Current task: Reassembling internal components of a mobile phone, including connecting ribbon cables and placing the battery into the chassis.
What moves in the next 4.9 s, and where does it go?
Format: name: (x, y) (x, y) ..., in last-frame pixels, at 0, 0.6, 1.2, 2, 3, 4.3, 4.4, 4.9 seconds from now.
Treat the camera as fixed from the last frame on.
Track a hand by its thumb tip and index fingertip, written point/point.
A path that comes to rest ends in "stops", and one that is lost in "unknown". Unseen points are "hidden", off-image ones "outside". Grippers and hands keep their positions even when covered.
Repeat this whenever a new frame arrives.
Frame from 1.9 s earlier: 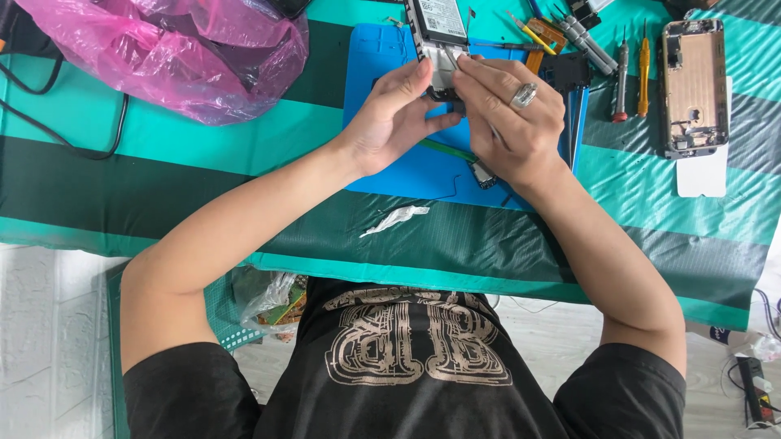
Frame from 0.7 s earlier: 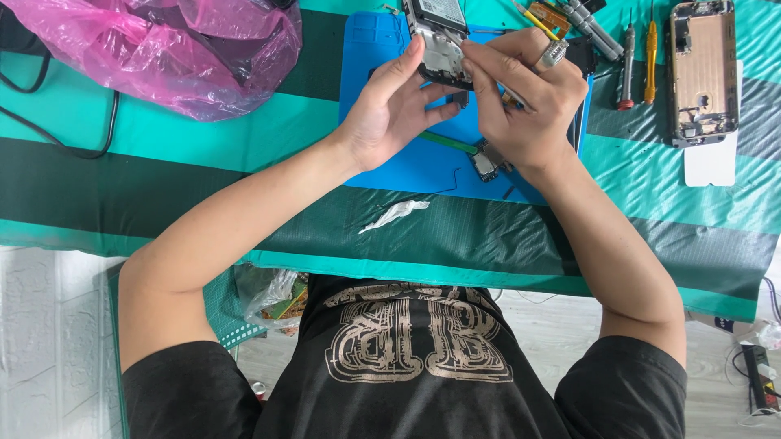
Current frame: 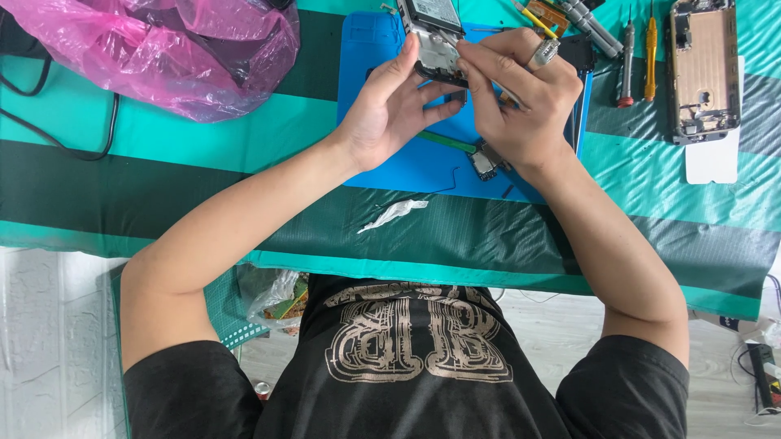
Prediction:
open phone chassis with battery: (437, 32) (435, 33) (416, 24) (412, 14) (416, 21) (404, 12) stops
metal pry tool: (503, 90) (448, 54) (490, 108) (451, 67) (448, 64) (425, 47) (409, 41) (418, 49)
left hand: (411, 48)/(448, 44) (421, 62)/(454, 52) (432, 75)/(438, 16) (449, 89)/outside (455, 87)/(438, 12) (416, 44)/outside (411, 45)/outside (417, 43)/outside
right hand: (467, 55)/(458, 49) (460, 73)/(450, 70) (464, 92)/(450, 71) (462, 81)/(458, 80) (461, 66)/(449, 63) (518, 24)/(516, 20) (522, 22)/(516, 20) (515, 23)/(511, 27)

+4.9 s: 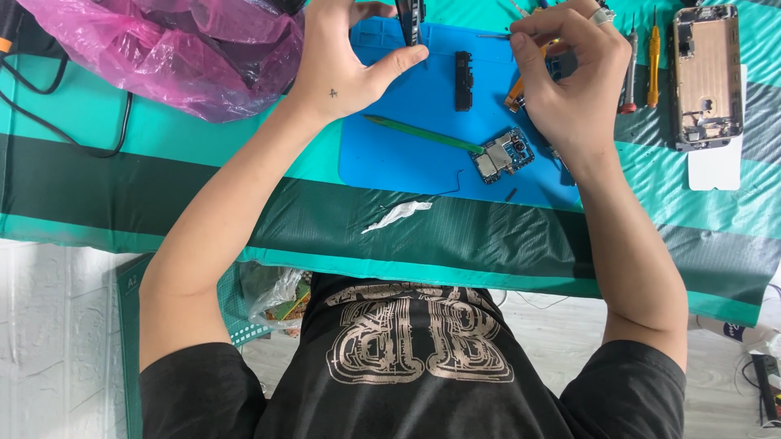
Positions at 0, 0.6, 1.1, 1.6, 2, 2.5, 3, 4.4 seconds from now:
metal pry tool: (423, 55) (429, 52) (458, 77) (460, 71) (461, 72) (453, 73) (473, 65) (501, 78)
left hand: (422, 49)/outside (420, 50)/outside (422, 70)/(433, 2) (420, 63)/(441, 7) (421, 60)/(442, 11) (416, 67)/outside (395, 44)/(444, 27) (352, 11)/outside
right hand: (519, 31)/(515, 34) (495, 52)/(493, 42) (460, 88)/(469, 73) (465, 84)/(473, 66) (466, 81)/(473, 66) (462, 90)/(472, 77) (476, 76)/(485, 59) (531, 98)/(528, 83)

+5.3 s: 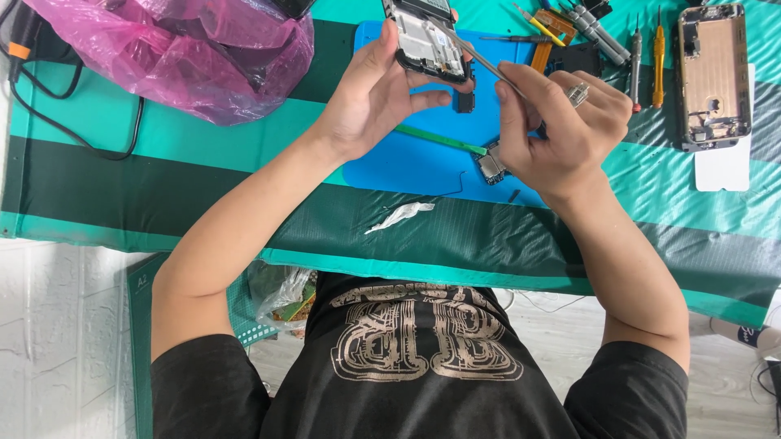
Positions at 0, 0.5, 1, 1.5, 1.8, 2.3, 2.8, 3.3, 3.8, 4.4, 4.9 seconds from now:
open phone chassis with battery: (423, 30) (424, 29) (424, 26) (422, 26) (423, 26) (420, 20) (416, 17) (410, 18) outside (404, 14) (486, 44)
metal pry tool: (488, 67) (485, 73) (492, 61) (488, 73) (471, 77) (463, 76) (462, 79) (465, 73) (547, 14) (517, 27) (519, 28)
left hand: (394, 35)/(455, 31) (385, 32)/(454, 17) (384, 37)/(458, 19) (375, 32)/(459, 17) (395, 49)/(453, 32) (420, 71)/(443, 13) (430, 70)/(431, 10) (425, 63)/(423, 3) outside (367, 9)/outside (395, 89)/(456, 91)
right hand: (504, 78)/(505, 69) (500, 89)/(504, 72) (517, 73)/(519, 65) (500, 88)/(507, 71) (484, 102)/(488, 76) (472, 102)/(479, 79) (468, 97)/(474, 74) (480, 88)/(480, 71) (564, 41)/(556, 30) (516, 50)/(537, 19) (528, 53)/(552, 54)

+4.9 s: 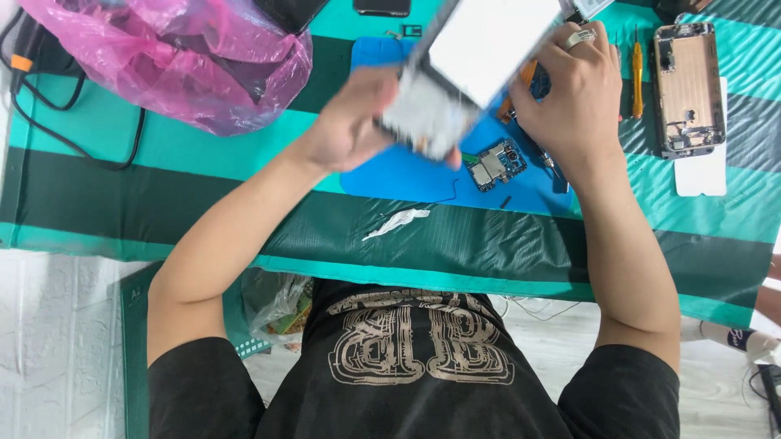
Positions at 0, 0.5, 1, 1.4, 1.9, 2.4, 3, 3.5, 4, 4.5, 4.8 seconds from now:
open phone chassis with battery: (473, 59) (520, 388) (514, 397) (516, 391) (438, 25) outside outside outside outside outside outside
metal pry tool: (505, 44) (508, 45) (511, 57) (510, 57) (511, 52) (504, 43) (501, 29) (522, 9) (516, 35) (491, 44) (491, 44)
left hand: (390, 100)/(447, 102) (357, 345)/(449, 370) (337, 352)/(446, 379) (341, 340)/(445, 382) (362, 64)/(435, 39) outside outside outside outside outside outside
right hand: (514, 67)/(536, 68) (516, 54)/(526, 38) (521, 53)/(528, 38) (522, 52)/(528, 39) (530, 53)/(535, 37) (505, 68)/(513, 52) (483, 68)/(496, 55) (554, 20)/(551, 23) (548, 46)/(530, 45) (600, 22)/(585, 11) (566, 39)/(555, 47)

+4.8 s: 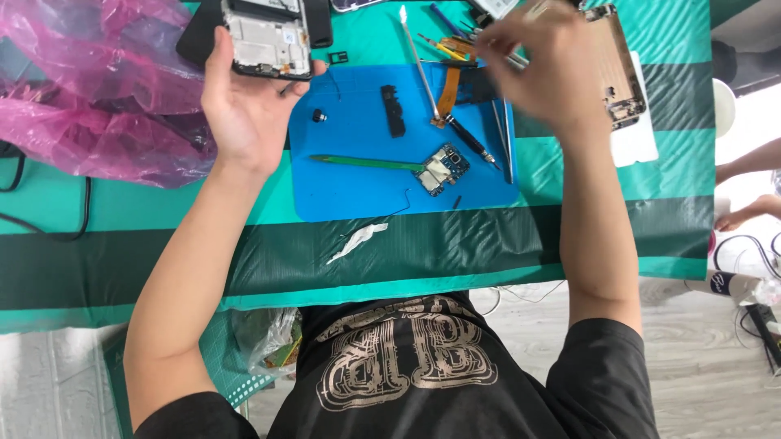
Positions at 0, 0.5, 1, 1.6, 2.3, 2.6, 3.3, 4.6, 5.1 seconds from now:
open phone chassis with battery: (267, 27) (295, 39) (331, 54) (330, 60) (321, 65) (312, 64) (295, 72) (290, 74) (315, 71)
green plastic spudger: (367, 163) (385, 164) (393, 89) (379, 114) (369, 112) (380, 101) (365, 102) (366, 109) (381, 100)
left hand: (223, 38)/(274, 20) (256, 51)/(294, 18) (304, 86)/(327, 65) (320, 97)/(336, 74) (340, 112)/(348, 76) (353, 122)/(351, 71) (352, 118)/(339, 65) (344, 123)/(342, 65) (356, 131)/(359, 89)
right hand: (482, 45)/(474, 54) (403, 157)/(400, 155) (422, 97)/(416, 87) (387, 129)/(391, 125) (383, 130)/(386, 126) (397, 109)/(400, 100) (395, 109)/(382, 98) (394, 118)/(384, 107) (408, 103)/(396, 94)

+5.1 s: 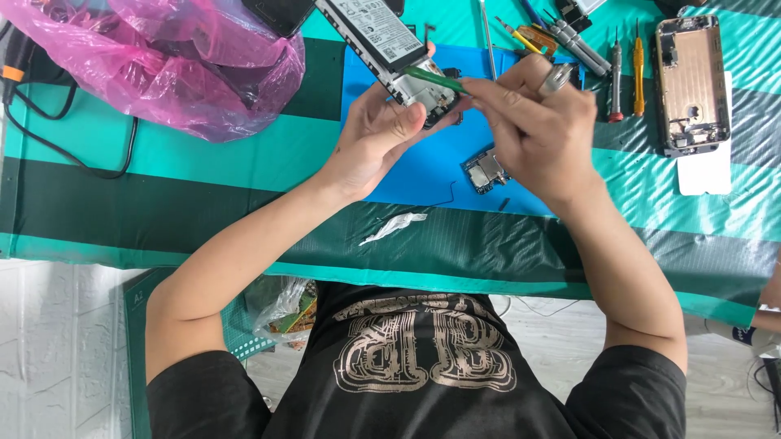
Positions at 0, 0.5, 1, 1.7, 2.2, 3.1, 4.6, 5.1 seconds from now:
open phone chassis with battery: (387, 43) (382, 45) (373, 48) (374, 78) (375, 78) (376, 77) (378, 66) (370, 75)
green plastic spudger: (451, 84) (439, 94) (437, 87) (435, 101) (436, 105) (438, 108) (440, 109) (431, 112)
left hand: (418, 114)/(428, 69) (418, 114)/(425, 49) (427, 108)/(426, 59) (437, 127)/(433, 64) (437, 130)/(432, 67) (436, 135)/(432, 71) (441, 138)/(437, 77) (439, 140)/(429, 73)
right hand: (477, 93)/(468, 80) (475, 103)/(454, 88) (446, 109)/(450, 76) (453, 99)/(453, 78) (456, 101)/(451, 83) (468, 106)/(452, 85) (441, 119)/(451, 83) (454, 114)/(442, 82)

